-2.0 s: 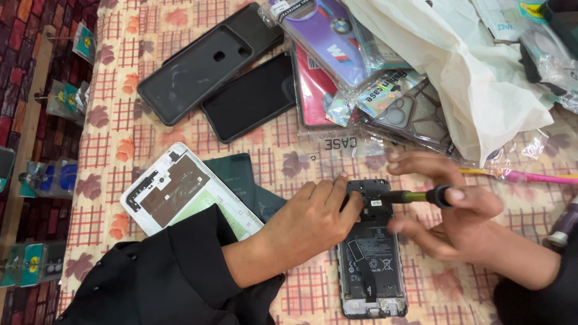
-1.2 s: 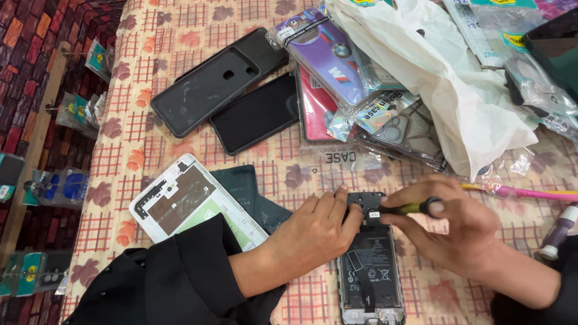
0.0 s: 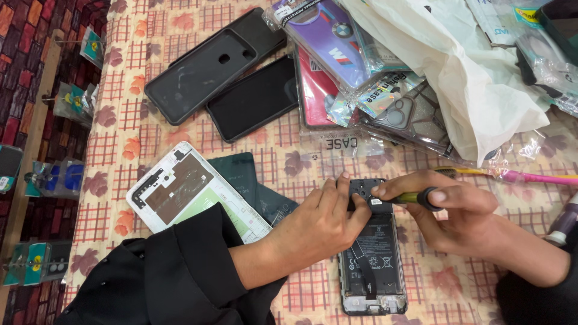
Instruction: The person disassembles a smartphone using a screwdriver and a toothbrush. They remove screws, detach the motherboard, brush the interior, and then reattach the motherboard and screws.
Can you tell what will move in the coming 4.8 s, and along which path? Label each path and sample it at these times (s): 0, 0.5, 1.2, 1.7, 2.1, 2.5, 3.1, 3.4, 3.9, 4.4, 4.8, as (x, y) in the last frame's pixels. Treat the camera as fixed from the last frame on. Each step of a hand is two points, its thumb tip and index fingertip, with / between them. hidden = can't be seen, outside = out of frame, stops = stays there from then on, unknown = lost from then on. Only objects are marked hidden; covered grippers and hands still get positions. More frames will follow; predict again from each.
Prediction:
black and yellow-green screwdriver: (407, 198) (406, 198) (420, 191) (425, 192) (431, 195) (426, 198) (422, 211) (414, 197) (416, 198) (495, 182) (417, 183)
left hand: (349, 208)/(351, 196) (354, 214)/(353, 180) (359, 226)/(351, 177) (364, 226)/(353, 181) (359, 223)/(355, 182) (358, 221)/(354, 182) (327, 216)/(349, 181) (340, 213)/(362, 178) (349, 216)/(369, 182) (346, 211)/(362, 181) (348, 202)/(363, 174)
right hand: (403, 203)/(431, 188) (404, 221)/(433, 199) (407, 208)/(439, 183) (410, 206)/(426, 186) (404, 210)/(454, 187) (424, 219)/(416, 198) (426, 222)/(401, 204) (403, 207)/(436, 181) (427, 210)/(396, 192) (453, 179)/(561, 182) (407, 192)/(443, 175)

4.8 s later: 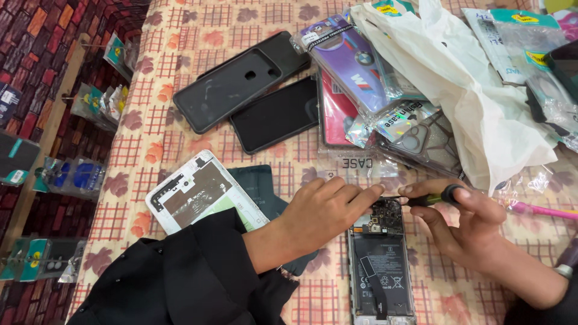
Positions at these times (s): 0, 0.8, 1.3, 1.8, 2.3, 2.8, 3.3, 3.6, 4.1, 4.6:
black and yellow-green screwdriver: (428, 199) (423, 206) (363, 222) (421, 195) (378, 207) (377, 209) (378, 214) (367, 213) (359, 215) (357, 209)
black motherboard cover plate with white label: (377, 207) (349, 207) (301, 235) (306, 234) (311, 238) (315, 238) (313, 239) (311, 242) (308, 242) (306, 240)
left hand: (361, 213)/(377, 187) (344, 217)/(364, 205) (312, 241)/(316, 234) (314, 243)/(317, 234) (319, 242)/(322, 239) (320, 243)/(324, 241) (319, 242)/(323, 241) (319, 245)/(321, 240) (317, 241)/(315, 241) (316, 239)/(311, 238)
right hand: (416, 208)/(456, 192) (411, 210)/(439, 202) (382, 223)/(346, 230) (409, 206)/(401, 194) (365, 220)/(414, 189) (363, 221)/(409, 193) (370, 219)/(400, 194) (362, 235)/(397, 202) (350, 234)/(382, 199) (350, 227)/(386, 186)

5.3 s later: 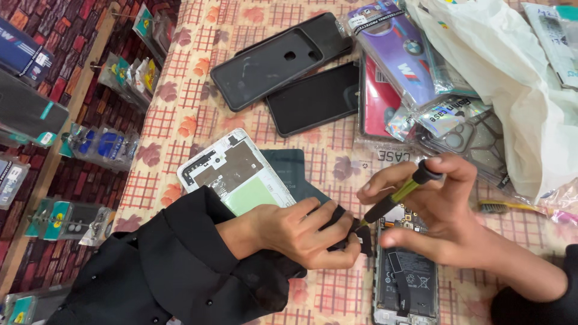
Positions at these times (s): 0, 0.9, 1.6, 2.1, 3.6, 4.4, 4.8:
black and yellow-green screwdriver: (398, 195) (412, 217) (408, 224) (405, 218) (407, 220) (411, 221) (422, 224)
black motherboard cover plate with white label: (354, 236) (352, 248) (352, 245) (351, 240) (352, 243) stops
left hand: (351, 240)/(347, 235) (346, 255)/(356, 252) (346, 249)/(353, 247) (344, 238)/(350, 238) (345, 244)/(351, 244) stops
right hand: (390, 234)/(425, 175) (389, 242)/(427, 200) (411, 234)/(430, 210) (394, 248)/(433, 215) (389, 245)/(442, 207) (408, 244)/(418, 197) (451, 226)/(406, 227)

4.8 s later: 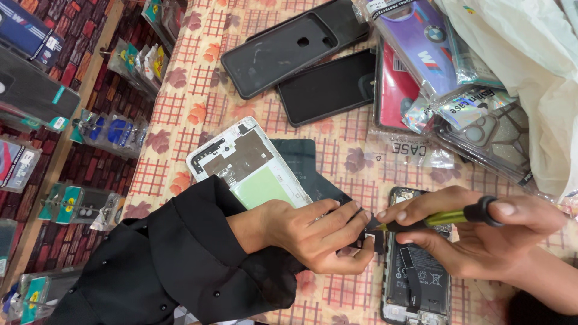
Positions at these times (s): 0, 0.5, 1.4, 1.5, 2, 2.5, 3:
black and yellow-green screwdriver: (437, 219) (454, 205) (444, 222) (443, 222) (428, 217) (425, 210) (434, 209)
left hand: (357, 237)/(365, 236) (357, 243)/(356, 238) (356, 242)/(351, 246) (357, 242)/(353, 245) (354, 242)/(348, 246) (355, 249)/(348, 248) (354, 240)/(350, 244)
right hand: (469, 223)/(420, 222) (420, 219)/(493, 179) (501, 215)/(425, 231) (497, 214)/(422, 231) (407, 237)/(480, 192) (409, 234)/(466, 189) (402, 243)/(410, 195)

